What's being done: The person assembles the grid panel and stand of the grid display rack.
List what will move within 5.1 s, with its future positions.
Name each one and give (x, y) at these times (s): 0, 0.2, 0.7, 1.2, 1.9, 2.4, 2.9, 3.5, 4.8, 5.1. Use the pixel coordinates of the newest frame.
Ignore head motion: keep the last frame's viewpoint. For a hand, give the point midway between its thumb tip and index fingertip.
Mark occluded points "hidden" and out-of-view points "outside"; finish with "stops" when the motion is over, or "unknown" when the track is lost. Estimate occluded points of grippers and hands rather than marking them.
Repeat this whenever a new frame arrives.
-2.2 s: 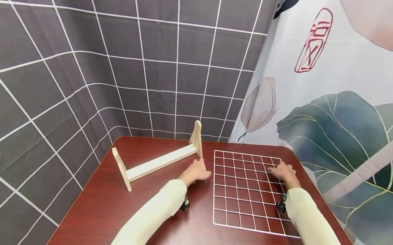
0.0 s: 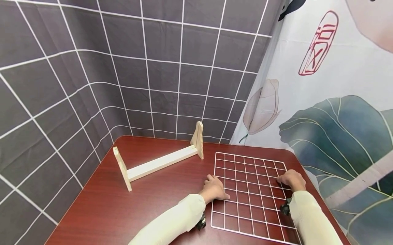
white wire grid panel: (254, 193) (254, 192) (252, 190) (248, 185) (248, 177) (246, 169) (247, 165) (247, 152) (248, 138) (249, 137)
left hand: (224, 191) (223, 189) (221, 186) (218, 178) (215, 170) (213, 164) (212, 159) (212, 148) (208, 134) (208, 132)
right hand: (287, 180) (287, 180) (287, 175) (288, 167) (286, 157) (288, 150) (289, 144) (296, 134) (300, 123) (302, 122)

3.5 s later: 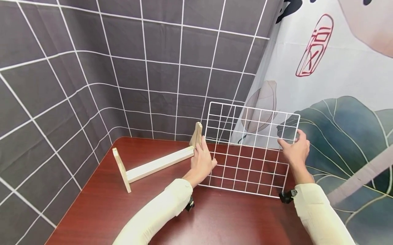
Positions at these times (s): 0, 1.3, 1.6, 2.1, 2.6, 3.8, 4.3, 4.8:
white wire grid panel: (246, 152) (247, 138) (248, 137) (246, 134) (247, 131) (249, 133) stops
left hand: (211, 148) (207, 135) (207, 133) (206, 130) (207, 128) (208, 129) stops
right hand: (293, 134) (297, 123) (300, 122) (299, 120) (296, 123) (262, 127) stops

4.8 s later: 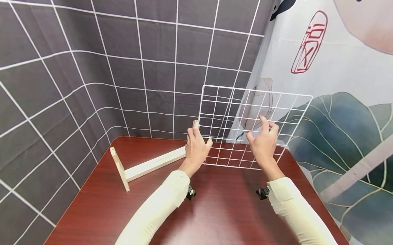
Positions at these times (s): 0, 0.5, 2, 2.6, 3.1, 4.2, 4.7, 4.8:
left hand: (206, 130) (205, 131) (148, 141) (134, 145) (119, 150) (117, 150) (120, 146) (121, 145)

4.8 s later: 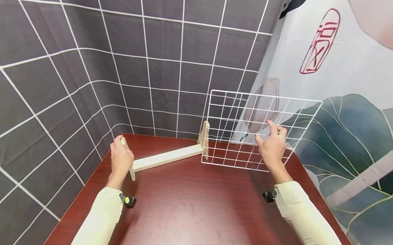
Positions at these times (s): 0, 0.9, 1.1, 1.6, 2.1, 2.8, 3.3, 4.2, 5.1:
wooden rack stand: (169, 157) (171, 157) (172, 157) (176, 157) (180, 158) (186, 158) (190, 158) (197, 159) (203, 159)
left hand: (125, 144) (129, 140) (130, 140) (134, 137) (139, 136) (147, 134) (151, 134) (160, 134) (168, 135)

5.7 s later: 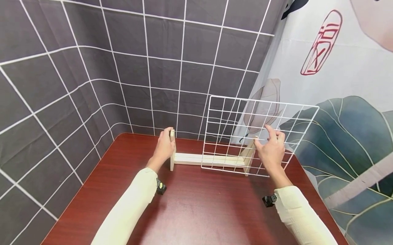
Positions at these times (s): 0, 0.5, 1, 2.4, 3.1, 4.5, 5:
white wire grid panel: (252, 140) (254, 140) (253, 140) (252, 139) (253, 125) (255, 101) (255, 96)
wooden rack stand: (209, 161) (213, 162) (216, 162) (225, 163) stops
left hand: (174, 135) (179, 136) (183, 137) (193, 137) stops
right hand: (264, 133) (266, 133) (265, 133) (264, 133) (268, 118) (266, 89) (265, 86)

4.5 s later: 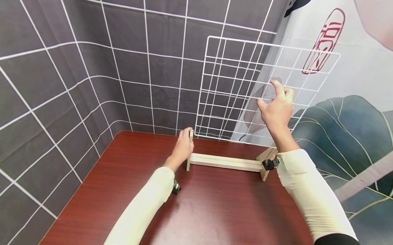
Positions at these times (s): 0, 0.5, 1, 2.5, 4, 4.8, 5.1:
white wire grid panel: (257, 99) (256, 94) (252, 100) (247, 113) stops
left hand: (194, 136) (194, 135) (194, 135) (193, 134) (197, 111) (207, 88) (210, 85)
right hand: (268, 88) (267, 84) (263, 90) (259, 102) (258, 105) stops

